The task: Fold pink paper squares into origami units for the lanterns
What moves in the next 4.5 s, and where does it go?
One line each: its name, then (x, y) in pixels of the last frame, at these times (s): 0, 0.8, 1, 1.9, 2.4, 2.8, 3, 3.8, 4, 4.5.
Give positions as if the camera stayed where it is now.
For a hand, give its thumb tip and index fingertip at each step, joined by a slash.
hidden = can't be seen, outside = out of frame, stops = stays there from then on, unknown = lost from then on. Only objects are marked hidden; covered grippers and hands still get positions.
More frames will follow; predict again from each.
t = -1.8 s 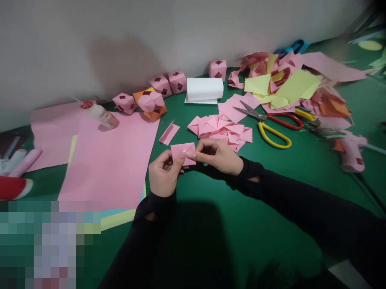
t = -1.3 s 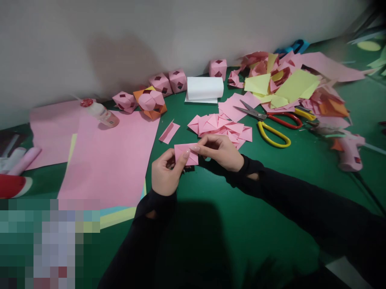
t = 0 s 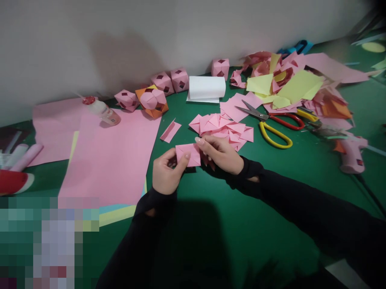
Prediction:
pink folded origami unit: (188, 155) (183, 151) (180, 150) (182, 151) (183, 147) (192, 142) stops
pink creased paper square: (171, 131) (171, 131) (171, 131) (171, 131) (171, 131) (171, 131) (171, 131) (183, 147) (182, 149) (182, 151)
left hand: (191, 152)/(191, 152) (187, 148)/(186, 153) (184, 147)/(184, 149) (187, 150)/(185, 152) (181, 146)/(182, 148) (173, 148)/(169, 138) (167, 148)/(169, 140) (179, 149)/(172, 142) (184, 150)/(166, 138) (186, 151)/(177, 142)
right hand: (193, 145)/(203, 156) (189, 157)/(199, 162) (189, 159)/(197, 162) (189, 162)/(197, 163) (190, 154)/(199, 159) (194, 144)/(203, 154) (194, 142)/(199, 151) (190, 156)/(195, 142) (188, 157)/(195, 150) (191, 150)/(194, 154)

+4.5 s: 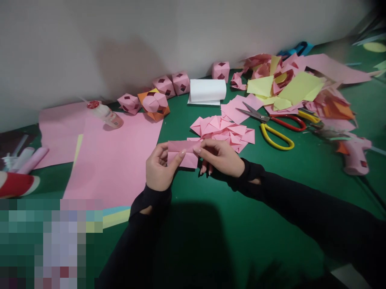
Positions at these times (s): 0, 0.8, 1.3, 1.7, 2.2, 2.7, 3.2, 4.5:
pink creased paper square: (183, 153) (171, 153) (176, 155) (176, 156) (179, 159) (184, 162) (181, 163) (179, 160)
left hand: (187, 154)/(178, 145) (175, 149)/(165, 142) (181, 153)/(172, 144) (185, 153)/(175, 142) (187, 155)/(178, 141) (189, 161)/(187, 160) (191, 163)/(186, 165) (185, 155)/(179, 160)
right hand: (192, 153)/(195, 156) (194, 163)/(188, 161) (192, 168)/(190, 160) (191, 172)/(191, 163) (187, 171)/(194, 169) (188, 170)/(200, 169) (187, 175)/(200, 170) (193, 169)/(190, 165)

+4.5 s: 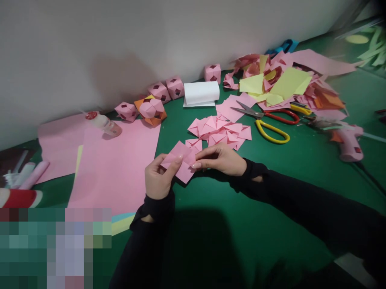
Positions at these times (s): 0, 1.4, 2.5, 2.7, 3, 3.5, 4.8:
left hand: (185, 156)/(179, 161) (185, 156)/(183, 163) (189, 159)/(188, 154) (189, 158)/(189, 159) (188, 158)/(188, 161) (191, 161)/(189, 165) (183, 156)/(183, 158)
right hand: (194, 169)/(191, 165) (193, 168)/(198, 165) (191, 168)/(200, 166) (191, 169)/(200, 167) (191, 169)/(197, 166) (193, 160)/(202, 163) (191, 161)/(198, 165)

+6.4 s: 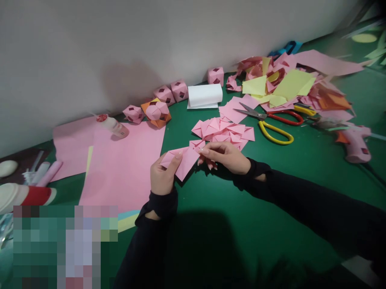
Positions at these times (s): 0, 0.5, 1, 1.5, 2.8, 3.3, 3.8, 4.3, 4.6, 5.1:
pink creased paper square: (182, 162) (184, 163) (187, 166) (191, 169) (190, 167) (192, 169) stops
left hand: (182, 153)/(182, 153) (188, 154)/(187, 154) (193, 159)/(192, 163) (196, 164)/(194, 169) (195, 162)/(191, 168) (196, 164)/(191, 170) stops
right hand: (201, 151)/(198, 158) (197, 158)/(198, 161) (193, 170)/(202, 169) (193, 172)/(209, 168) (196, 168)/(204, 167) (196, 160)/(205, 164) (197, 157)/(204, 163) (199, 153)/(203, 161) stops

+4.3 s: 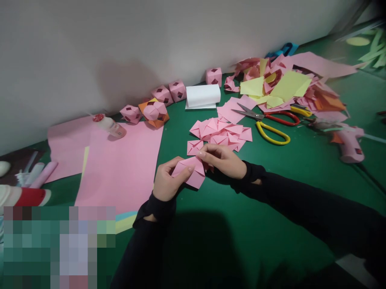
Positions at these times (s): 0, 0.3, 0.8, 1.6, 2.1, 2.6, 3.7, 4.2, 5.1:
pink creased paper square: (190, 172) (190, 168) (191, 170) (191, 171) (188, 167) (185, 165) (203, 173) (192, 156) (183, 154)
left hand: (195, 167)/(190, 172) (194, 165)/(189, 170) (195, 166)/(191, 171) (196, 166)/(191, 171) (191, 163)/(188, 169) (187, 160)/(185, 166) (197, 167)/(191, 176) (186, 157)/(184, 167) (184, 157)/(183, 160)
right hand: (197, 154)/(201, 162) (199, 153)/(202, 161) (197, 155)/(200, 160) (194, 159)/(205, 164) (191, 165)/(203, 170) (191, 168)/(204, 170) (194, 159)/(200, 161) (192, 172)/(196, 170) (198, 149)/(199, 159)

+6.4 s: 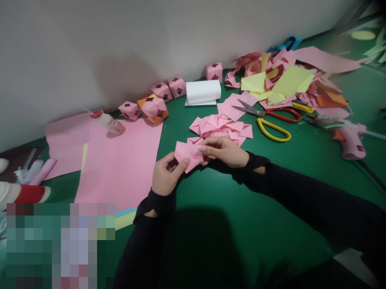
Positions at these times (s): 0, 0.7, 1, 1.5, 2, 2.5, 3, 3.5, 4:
left hand: (191, 161)/(189, 160) (190, 159)/(183, 169) (190, 158)/(184, 168) (187, 156)/(185, 157) (187, 156)/(186, 153) (191, 159)/(187, 165) (196, 164)/(191, 172) (197, 163)/(189, 173) (193, 159)/(188, 169)
right hand: (197, 149)/(198, 153) (196, 150)/(194, 151) (196, 152)/(200, 153) (201, 142)/(201, 149) (199, 143)/(201, 152) (196, 155)/(199, 153) (197, 175)/(211, 162) (196, 173)/(212, 162) (196, 163)/(202, 161)

